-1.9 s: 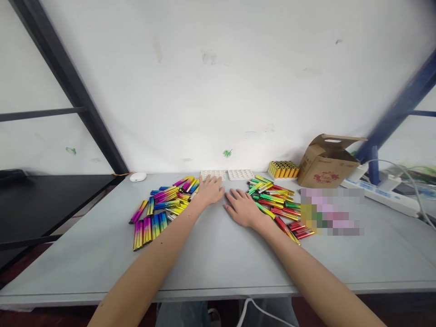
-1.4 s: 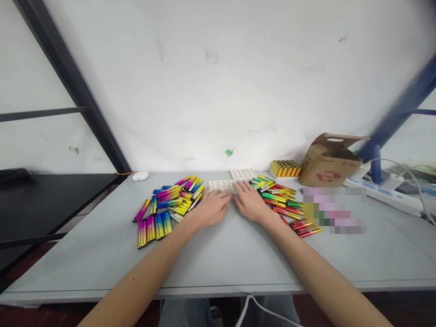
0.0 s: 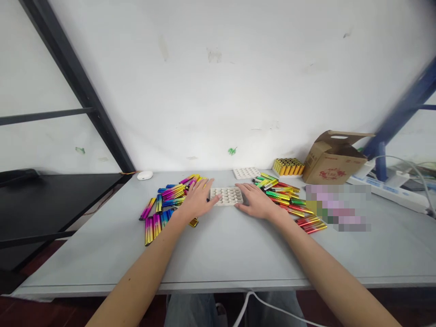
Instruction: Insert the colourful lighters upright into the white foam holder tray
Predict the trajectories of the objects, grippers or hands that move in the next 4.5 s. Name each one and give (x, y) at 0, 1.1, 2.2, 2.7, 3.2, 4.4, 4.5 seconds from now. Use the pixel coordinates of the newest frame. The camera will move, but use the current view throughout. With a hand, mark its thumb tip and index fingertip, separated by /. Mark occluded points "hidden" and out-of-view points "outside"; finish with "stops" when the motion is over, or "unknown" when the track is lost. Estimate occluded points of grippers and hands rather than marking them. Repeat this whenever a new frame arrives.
silver and gold lighter: hidden (204, 192) (206, 194) (214, 190) (227, 185) (248, 188) (247, 188)
left hand: (219, 195)/(214, 180) (210, 194)/(208, 198) (206, 198)/(213, 193) (214, 185)/(212, 175) (224, 187)/(219, 188) (223, 206)/(216, 192) (223, 206)/(216, 193)
right hand: (237, 204)/(234, 185) (237, 204)/(233, 192) (237, 205)/(234, 192) (231, 201)/(228, 187) (234, 187)/(234, 187) (248, 176)/(250, 192) (246, 178)/(248, 192)

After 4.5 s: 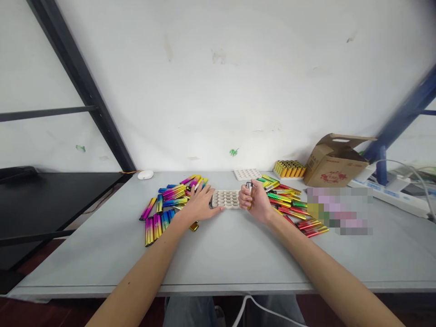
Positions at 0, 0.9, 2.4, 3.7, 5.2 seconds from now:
white foam holder tray: (228, 199) (233, 203) (237, 207) stops
silver and gold lighter: (249, 190) (251, 191) (242, 192) (226, 192) (222, 189)
left hand: (224, 208)/(217, 194) (230, 213)/(222, 198) (230, 220)/(224, 198) (207, 197)/(202, 198) (227, 191)/(222, 182)
right hand: (248, 179)/(250, 194) (250, 180)/(254, 195) (240, 181)/(236, 185) (228, 190)/(224, 190) (233, 187)/(228, 176)

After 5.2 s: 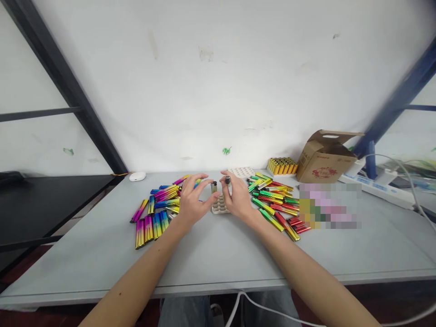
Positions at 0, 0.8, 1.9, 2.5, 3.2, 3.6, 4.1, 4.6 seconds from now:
silver and gold lighter: (227, 182) (240, 180) (242, 189) (233, 188) (235, 186) (229, 188) (222, 189) (221, 188)
left hand: (218, 190)/(214, 182) (221, 212)/(212, 180) (221, 211)/(215, 185) (221, 211)/(216, 185) (220, 211)/(215, 185) (214, 196)/(208, 177) (198, 189)/(197, 181) (198, 189)/(198, 185)
right hand: (224, 186)/(220, 175) (242, 170)/(240, 183) (237, 172)/(241, 184) (234, 171)/(230, 184) (235, 173)/(231, 179) (227, 179)/(224, 179) (225, 184)/(221, 183) (224, 192)/(220, 187)

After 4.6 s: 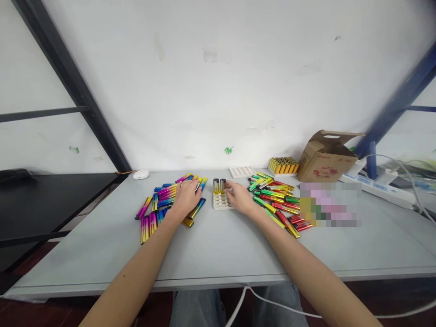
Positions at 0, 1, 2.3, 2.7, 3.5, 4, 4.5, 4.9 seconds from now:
silver and gold lighter: (198, 186) (199, 184) (232, 179) (238, 181) (235, 184) (237, 182) stops
left hand: (200, 187)/(200, 184) (199, 188)/(200, 181) (205, 180)/(206, 170) (207, 183)/(210, 174) (207, 182)/(211, 178) (217, 194)/(216, 175) (221, 199)/(221, 180) (224, 205)/(210, 174)
right hand: (226, 191)/(222, 186) (223, 194)/(223, 189) (231, 179)/(227, 176) (237, 176)/(235, 174) (238, 172)/(235, 179) (240, 170)/(235, 178) (241, 168)/(234, 173) (236, 169)/(234, 173)

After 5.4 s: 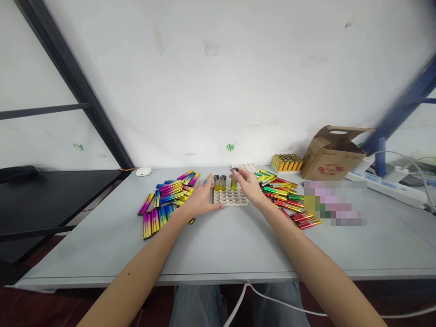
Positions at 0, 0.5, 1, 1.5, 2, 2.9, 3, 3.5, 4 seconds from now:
silver and gold lighter: hidden hidden hidden (190, 193) (199, 190) (229, 180) (237, 174) (243, 180) (246, 179)
left hand: (226, 206)/(216, 173) (224, 205)/(218, 177) (214, 187)/(208, 170) (191, 196)/(192, 195) (204, 192)/(205, 191) (224, 191)/(231, 189) (222, 189)/(224, 178) (215, 185)/(211, 172) (218, 189)/(220, 175)
right hand: (233, 171)/(230, 172) (231, 177)/(228, 174) (230, 181)/(226, 175) (230, 184)/(227, 176) (229, 184)/(229, 172) (232, 168)/(227, 171) (243, 162)/(238, 164) (245, 167)/(244, 175) (244, 170)/(247, 179)

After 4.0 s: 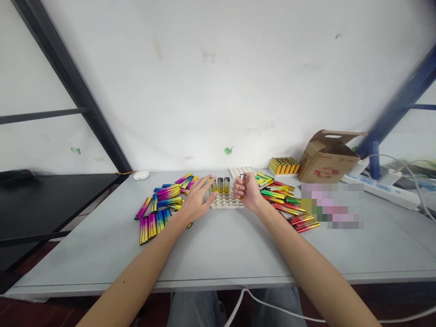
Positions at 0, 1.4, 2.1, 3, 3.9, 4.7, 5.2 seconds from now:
silver and gold lighter: (243, 183) (239, 181) (232, 182) stops
silver and gold lighter: hidden hidden hidden hidden hidden (250, 179) (242, 184)
right hand: (242, 173)/(244, 183) (237, 170)/(235, 176) (232, 179)/(230, 174) (232, 183)/(228, 176) (257, 188)/(260, 175) (260, 164)/(250, 175) (238, 168)/(235, 174)

